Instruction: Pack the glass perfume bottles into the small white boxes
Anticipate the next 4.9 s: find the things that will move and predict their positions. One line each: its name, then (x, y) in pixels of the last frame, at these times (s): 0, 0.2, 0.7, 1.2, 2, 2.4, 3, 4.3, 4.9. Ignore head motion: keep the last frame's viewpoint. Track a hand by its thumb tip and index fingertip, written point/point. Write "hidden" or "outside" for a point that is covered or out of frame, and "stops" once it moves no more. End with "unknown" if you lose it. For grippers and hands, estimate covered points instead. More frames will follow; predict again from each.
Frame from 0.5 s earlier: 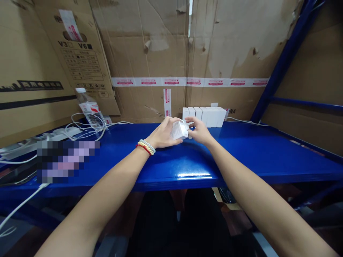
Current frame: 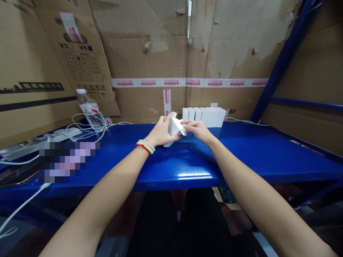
small white perfume box: (174, 128) (173, 129) (172, 130) (183, 133) (178, 121) (159, 120) (150, 134) (143, 133) (143, 133)
white folded cardboard insert: hidden hidden hidden hidden hidden (187, 131) (187, 139) (184, 132) (185, 134)
left hand: (180, 138)/(173, 112) (181, 139)/(171, 114) (181, 135)/(173, 117) (188, 143)/(184, 120) (170, 115)/(168, 111) (149, 116)/(150, 117) (146, 122)/(139, 119) (183, 151)/(180, 130) (182, 150)/(180, 130)
right hand: (184, 126)/(186, 133) (181, 129)/(183, 128) (180, 130)/(180, 127) (180, 133)/(181, 133) (185, 123)/(182, 122) (187, 128)/(188, 128) (185, 136)/(192, 137) (193, 143)/(189, 139) (188, 135)/(188, 133)

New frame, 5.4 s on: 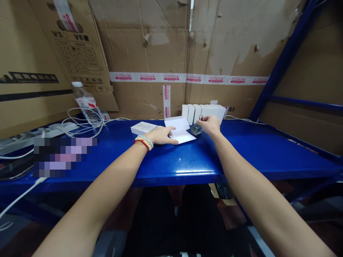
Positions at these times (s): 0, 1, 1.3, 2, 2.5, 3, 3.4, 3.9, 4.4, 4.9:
white folded cardboard insert: (180, 131) (178, 136) (178, 138) (178, 132) (179, 122) (181, 121) (181, 124) (180, 123) (180, 125) (180, 127)
glass perfume bottle: (197, 128) (204, 123) stops
left hand: (178, 143)/(176, 129) (172, 149)/(168, 119) (171, 149)/(167, 118) (174, 121)/(171, 118) (170, 121)/(170, 121) (180, 127)/(178, 123) (180, 123)/(180, 123) (178, 121)/(175, 120) (176, 123)/(176, 120) (179, 127)/(176, 122)
right hand: (198, 122)/(200, 125) (185, 132)/(191, 128) (187, 133)/(189, 135) (188, 122)/(190, 121) (192, 116)/(185, 114) (185, 121)/(184, 117) (183, 120)/(185, 118) (180, 123)/(185, 120) (184, 119)/(189, 115) (185, 123)/(188, 120)

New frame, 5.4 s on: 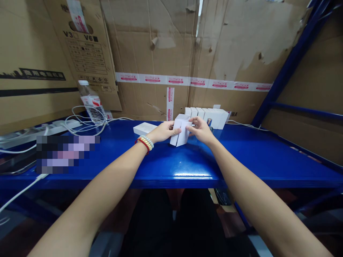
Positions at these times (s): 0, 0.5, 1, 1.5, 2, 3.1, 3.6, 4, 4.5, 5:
small white perfume box: (145, 128) (145, 128) (145, 128) (145, 128) (151, 131) (158, 113) (161, 116) (168, 113) (178, 112) (181, 117)
white folded cardboard insert: (180, 131) (180, 131) (181, 130) (184, 130) (186, 130) (188, 128) (185, 132) (186, 138) stops
left hand: (184, 131)/(183, 128) (185, 132)/(183, 123) (184, 144)/(185, 121) (174, 127)/(177, 116) (157, 130)/(146, 126) (153, 113)/(150, 108) (162, 117)/(150, 109) (171, 124)/(158, 103) (181, 129)/(171, 103) (173, 120)/(168, 112)
right hand: (186, 126)/(189, 123) (183, 130)/(182, 120) (180, 136)/(184, 122) (182, 130)/(188, 121) (182, 132)/(189, 122) (182, 130)/(192, 115) (183, 137)/(186, 117) (183, 124)/(184, 120) (182, 127)/(183, 121) (189, 124)/(190, 116)

